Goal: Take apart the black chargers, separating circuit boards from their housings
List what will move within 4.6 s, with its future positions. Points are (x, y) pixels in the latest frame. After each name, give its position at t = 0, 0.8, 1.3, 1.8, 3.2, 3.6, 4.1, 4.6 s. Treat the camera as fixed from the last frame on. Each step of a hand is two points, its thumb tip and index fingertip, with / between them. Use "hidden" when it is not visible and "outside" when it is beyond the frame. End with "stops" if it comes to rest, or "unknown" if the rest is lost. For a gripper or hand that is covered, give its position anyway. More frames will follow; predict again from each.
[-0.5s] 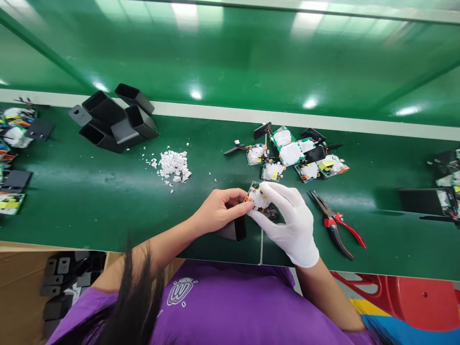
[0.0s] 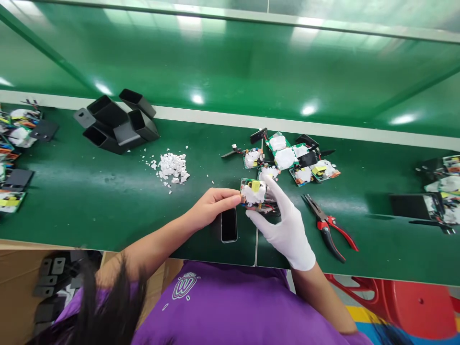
black charger housing: (229, 225) (221, 229) (224, 236) (222, 210) (238, 200) (232, 204) stops
circuit board with white potting and black plug cap: (253, 193) (250, 198) (255, 202) (268, 193) (273, 200) (265, 205) (265, 205) (261, 197)
left hand: (247, 196)/(243, 210) (241, 197)/(240, 213) (246, 199)/(239, 220) (214, 159)/(231, 190) (247, 219)/(242, 192) (243, 209)/(233, 199) (240, 208)/(241, 198) (245, 208)/(243, 192)
right hand: (249, 209)/(261, 174) (238, 222)/(251, 177) (242, 223)/(253, 183) (269, 198)/(254, 188) (263, 212)/(279, 183) (254, 215)/(272, 188) (256, 219)/(269, 189) (254, 205)/(263, 185)

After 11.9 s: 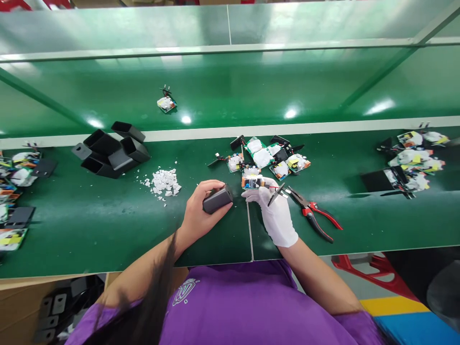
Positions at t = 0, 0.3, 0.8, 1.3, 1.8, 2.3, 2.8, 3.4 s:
black charger housing: (217, 200) (218, 199) (219, 198) (222, 202) (223, 202) (224, 202) (226, 203) (231, 195)
circuit board with white potting and black plug cap: (252, 183) (253, 182) (256, 183) (276, 208) (276, 207) (281, 212) (278, 219) (272, 224)
left hand: (228, 200)/(221, 188) (228, 200)/(223, 188) (229, 200)/(225, 188) (230, 202)/(229, 191) (231, 203)/(230, 191) (232, 204)/(231, 193) (233, 204)/(232, 194) (231, 201)/(233, 189)
right hand: (256, 183)/(257, 183) (257, 183)/(258, 183) (262, 183)/(257, 176) (270, 216)/(277, 194) (270, 218)/(278, 190) (274, 218)/(284, 202) (301, 230)/(294, 213) (275, 232)/(262, 211)

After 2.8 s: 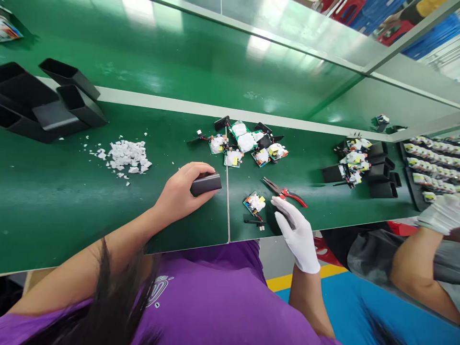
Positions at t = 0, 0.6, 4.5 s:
black charger housing: (206, 184) (211, 177) hidden
right hand: (274, 212)/(269, 198) (251, 215)/(241, 195) unknown

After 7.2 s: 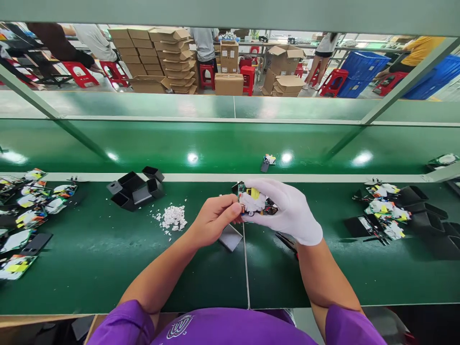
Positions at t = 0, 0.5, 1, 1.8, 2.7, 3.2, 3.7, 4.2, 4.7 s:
black charger housing: (231, 238) (231, 238) (231, 238) (231, 238) (231, 231) hidden hidden hidden (223, 226)
circuit board with white potting and black plug cap: (252, 200) (247, 200) (250, 203) (250, 192) (263, 205) (255, 207) (272, 201) (270, 202) (247, 230)
circuit board with white potting and black plug cap: (270, 160) (270, 160) (270, 160) (270, 160) (270, 160) (206, 161) (214, 167) (235, 196) (235, 195)
left hand: (241, 202)/(236, 222) (237, 199)/(229, 220) (243, 203)/(236, 224) (238, 181)/(246, 211) (242, 245)/(236, 221) (205, 159)/(196, 159) (219, 169)/(208, 167) (238, 191)/(231, 183) (223, 208)/(231, 211)
right hand: (242, 213)/(240, 185) (237, 208)/(236, 183) (242, 211)/(238, 188) (236, 212)/(245, 177) (266, 210)/(261, 194) (255, 209)/(254, 199) (275, 198)/(270, 189) (273, 201)/(271, 189) (255, 231)/(243, 212)

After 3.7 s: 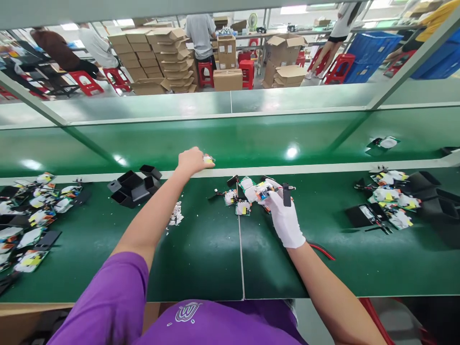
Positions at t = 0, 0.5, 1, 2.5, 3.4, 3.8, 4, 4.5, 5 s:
black charger housing: hidden hidden (216, 218) (219, 210) (219, 226) (221, 229) (213, 225) (220, 252) (221, 228)
circuit board with white potting and black plug cap: (265, 192) (263, 193) (238, 221) (242, 219) (233, 224) (236, 223) (231, 222) (233, 242) (237, 227)
circuit board with white potting and black plug cap: (208, 161) (229, 189) stops
left hand: (213, 164)/(204, 162) (232, 183)/(226, 176) (217, 201)/(225, 204) (224, 221)/(223, 196) (235, 236)/(229, 210) (235, 233)/(233, 216) (231, 231)/(236, 225) (226, 250)/(243, 244) (238, 244)/(233, 216)
right hand: (267, 188)/(264, 180) (265, 191)/(265, 180) (245, 221)/(235, 204) (249, 226)/(244, 203) (227, 242)/(238, 212) (228, 237)/(235, 213) (232, 237)/(232, 208) (235, 266)/(229, 228) (232, 244)/(242, 211)

